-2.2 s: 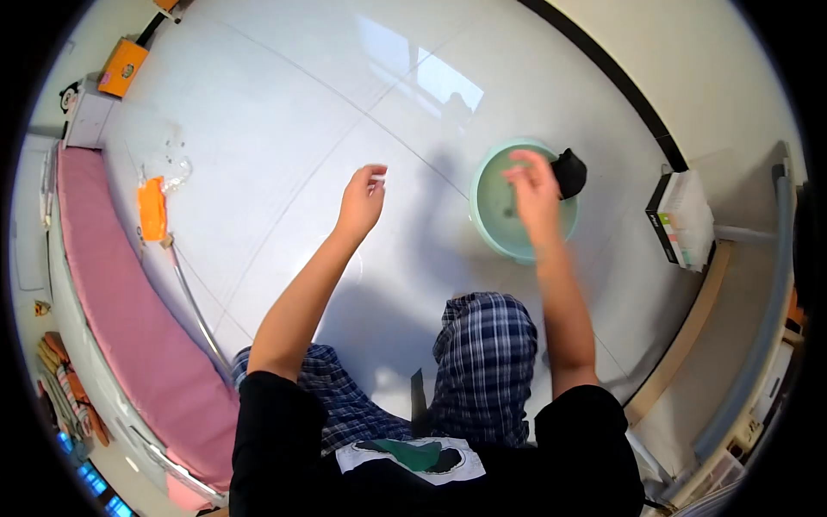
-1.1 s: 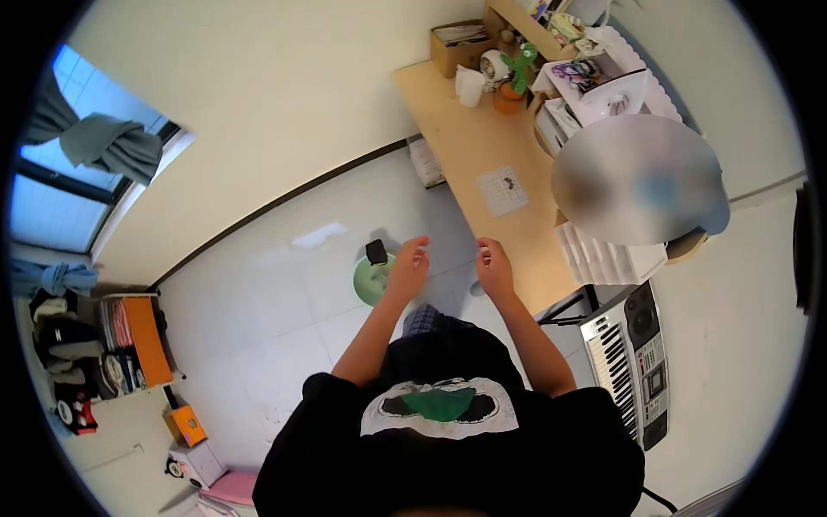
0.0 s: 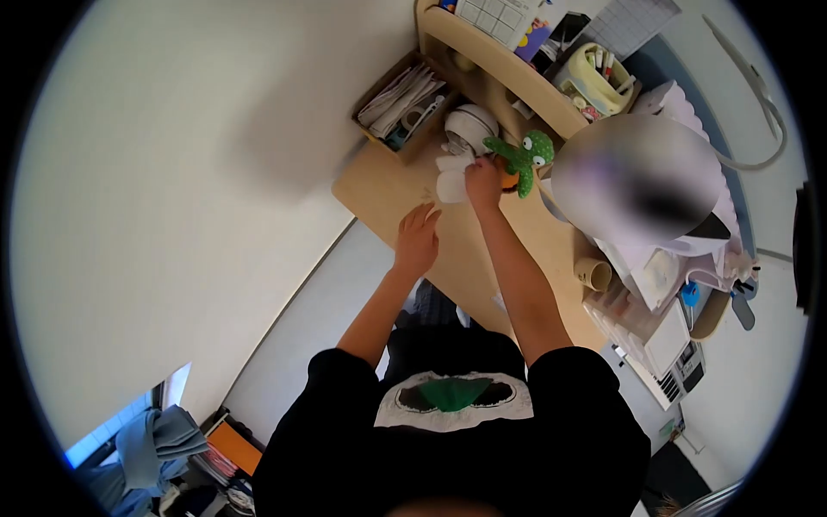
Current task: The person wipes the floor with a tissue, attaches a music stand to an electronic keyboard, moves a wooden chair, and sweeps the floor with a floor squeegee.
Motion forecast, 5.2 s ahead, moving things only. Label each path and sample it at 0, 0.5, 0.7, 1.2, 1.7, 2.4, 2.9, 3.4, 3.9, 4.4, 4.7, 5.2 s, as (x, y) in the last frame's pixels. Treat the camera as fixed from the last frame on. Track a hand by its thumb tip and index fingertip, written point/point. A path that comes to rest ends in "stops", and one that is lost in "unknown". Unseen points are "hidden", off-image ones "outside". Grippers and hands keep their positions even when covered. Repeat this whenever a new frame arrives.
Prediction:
white tissue: (455, 164) (513, 240) (510, 271) (503, 272) (497, 284) (482, 322) (559, 358) (563, 453) outside outside outside outside
white toilet paper roll: (451, 187) (460, 198) (474, 215) (500, 214) (500, 219) (506, 228) (540, 270) hidden hidden hidden hidden hidden
left hand: (430, 234)/(436, 213) (454, 220)/(468, 201) (464, 232)/(474, 209) (481, 238)/(495, 213) (483, 238)/(502, 225) (479, 240)/(503, 228) (556, 371)/(564, 355) (588, 438)/(586, 445) outside outside outside outside
right hand: (470, 168)/(472, 166) (546, 253)/(540, 241) (526, 273)/(538, 254) (517, 301)/(521, 297) (514, 291)/(514, 275) (490, 344)/(494, 341) (540, 389)/(542, 374) (536, 471)/(543, 463) outside outside outside outside

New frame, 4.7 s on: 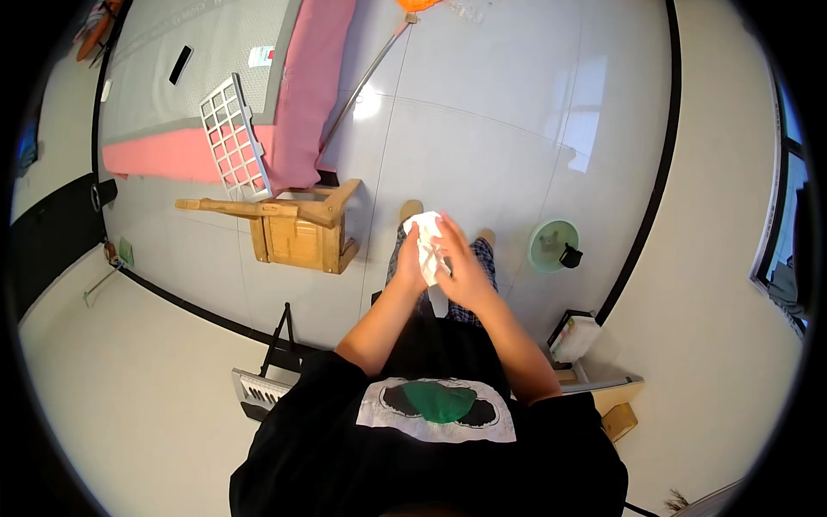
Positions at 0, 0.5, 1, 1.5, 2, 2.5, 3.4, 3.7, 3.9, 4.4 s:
white tissue: (428, 246) (479, 320) (486, 302) (527, 318) (503, 329) (473, 271) (388, 180) (426, 208) (444, 175) (439, 211)
left hand: (416, 224)/(443, 222) (460, 263)/(485, 256) (468, 289)/(496, 278) (524, 331)/(516, 309) (497, 314)/(514, 312) (447, 275)/(451, 266) (414, 194)/(411, 189) (414, 198)/(410, 189) (405, 198)/(394, 192) (420, 198)/(412, 191)
right hand: (443, 263)/(443, 225) (502, 255)/(472, 224) (536, 326)/(528, 302) (544, 309)/(528, 291) (509, 303)/(498, 299) (491, 256)/(484, 253) (390, 189)/(384, 185) (423, 219)/(419, 214) (443, 183)/(441, 177) (442, 218)/(438, 212)

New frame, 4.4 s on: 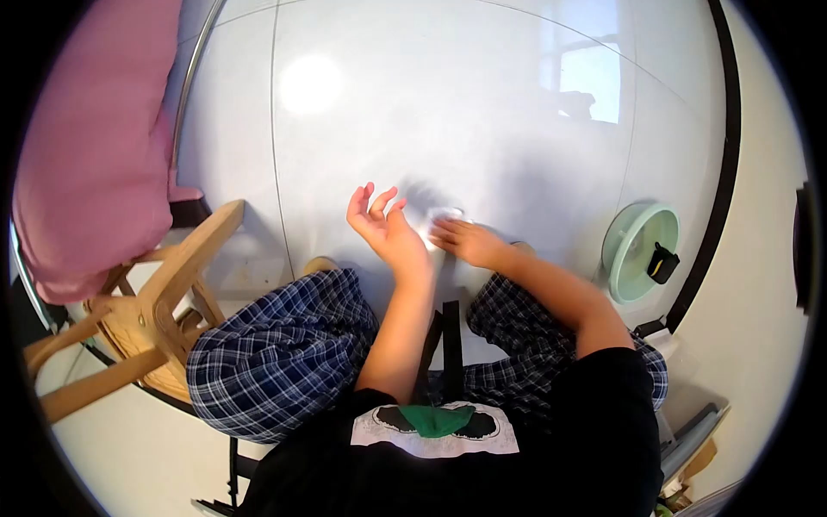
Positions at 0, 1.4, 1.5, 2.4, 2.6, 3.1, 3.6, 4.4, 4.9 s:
white tissue: (442, 224) (518, 22) (465, 18) (383, 186) (479, 90) (590, 182) (410, 150) (552, 226) (542, 207)
left hand: (395, 207)/(365, 189) (410, 198)/(384, 176) (408, 197)/(384, 176) (391, 198)/(363, 180) (404, 207)/(378, 187) (501, 287)/(500, 260) (531, 364)/(548, 351) (534, 367)/(559, 347) (541, 356)/(560, 334)
right hand: (452, 239)/(439, 225) (520, 28)/(523, 6) (479, 24)/(475, 3) (405, 203)/(389, 192) (503, 104)/(490, 84) (614, 226)/(634, 213) (484, 261)/(494, 234) (583, 292)/(601, 283) (578, 270)/(600, 265)

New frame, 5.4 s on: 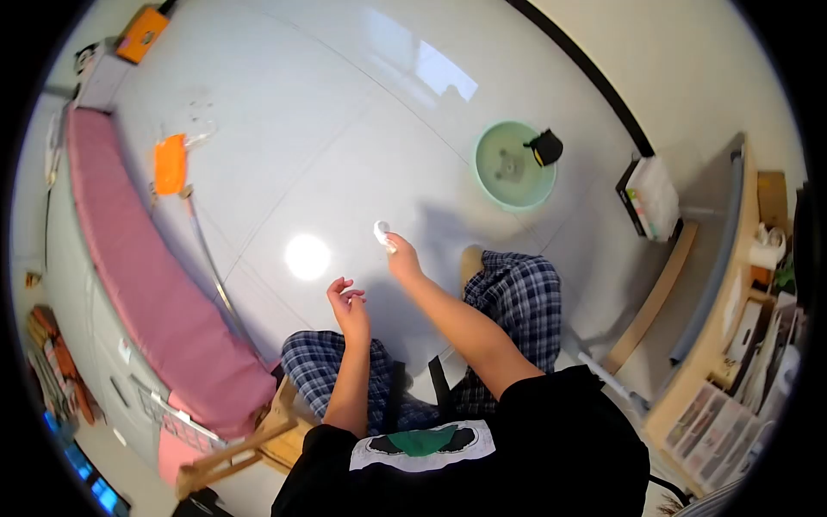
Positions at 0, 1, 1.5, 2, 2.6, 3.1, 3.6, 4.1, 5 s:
white tissue: (384, 235) outside outside (130, 387) (208, 175) stops
floor squeegee with metal pole and pink grip: (216, 271) (216, 271) (216, 271) (216, 271) (216, 271) (216, 271) (216, 271) (215, 279) (107, 299)
left hand: (356, 298)/(344, 279) outside outside outside/(172, 507) (138, 457)/(137, 466) (123, 410)/(120, 413) (176, 309)/(174, 312) (180, 313)/(179, 315) (160, 405)/(160, 405)
right hand: (396, 251)/(387, 234) outside outside (130, 395)/(124, 368) (127, 290)/(128, 278) (178, 320)/(179, 319) (210, 268)/(208, 268) (208, 268)/(208, 268) (119, 327)/(119, 325)

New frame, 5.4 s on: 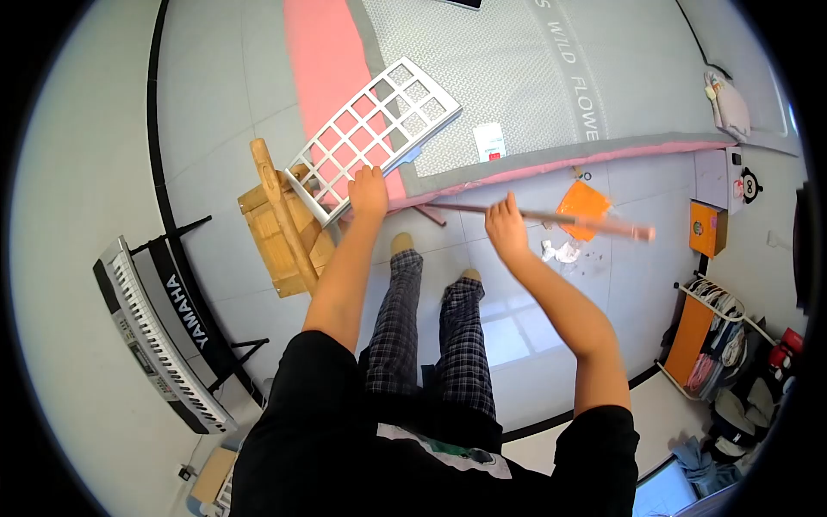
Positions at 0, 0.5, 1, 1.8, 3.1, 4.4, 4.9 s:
silver lattice music stand: (373, 136) (371, 135) (389, 147) (410, 148) (205, 435) (125, 374) (131, 358)
floor squeegee with metal pole and pink grip: (532, 215) (521, 165) (511, 141) (511, 156) outside hidden hidden
left hand: (380, 180)/(377, 178) (362, 177)/(371, 184) (368, 195)/(370, 195) (384, 228)/(389, 223) (220, 500)/(220, 488) (146, 419)/(149, 421) (149, 404)/(151, 405)
right hand: (496, 219)/(499, 211) (503, 178)/(504, 174) (483, 161)/(487, 154) (498, 165)/(497, 153) (209, 475)/(201, 458) (91, 353)/(90, 348) (96, 338)/(96, 334)

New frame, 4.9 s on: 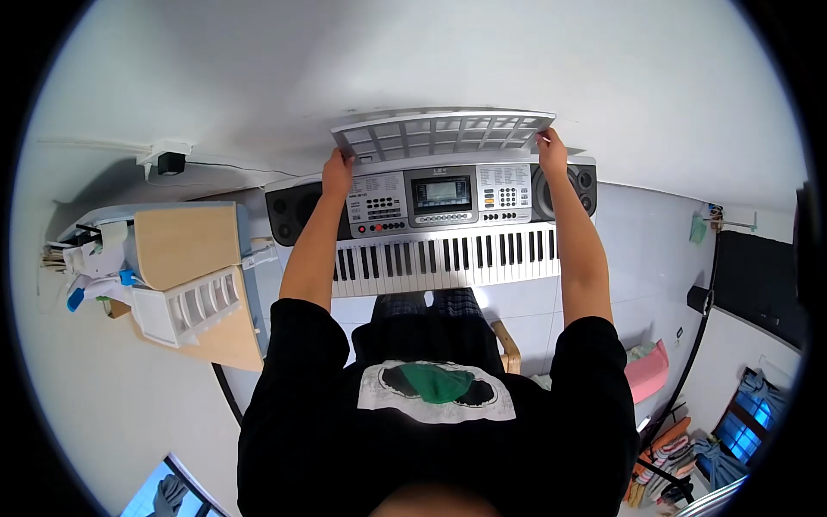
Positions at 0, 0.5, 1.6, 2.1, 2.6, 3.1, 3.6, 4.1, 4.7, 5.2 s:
left hand: (351, 156)/(345, 154) (347, 158)/(340, 152) (359, 169)/(350, 160) (361, 172)/(354, 167) (363, 171)/(356, 166) (365, 171)/(359, 166) (366, 171)/(357, 163) (333, 237)/(330, 229) (337, 285)/(346, 271) (330, 289)/(341, 270)
right hand: (538, 135)/(542, 131) (533, 140)/(537, 134) (515, 157)/(525, 146) (518, 161)/(530, 155) (520, 165)/(531, 159) (521, 170)/(530, 161) (520, 169)/(529, 162) (535, 238)/(542, 232) (528, 278)/(520, 265) (533, 281)/(522, 266)

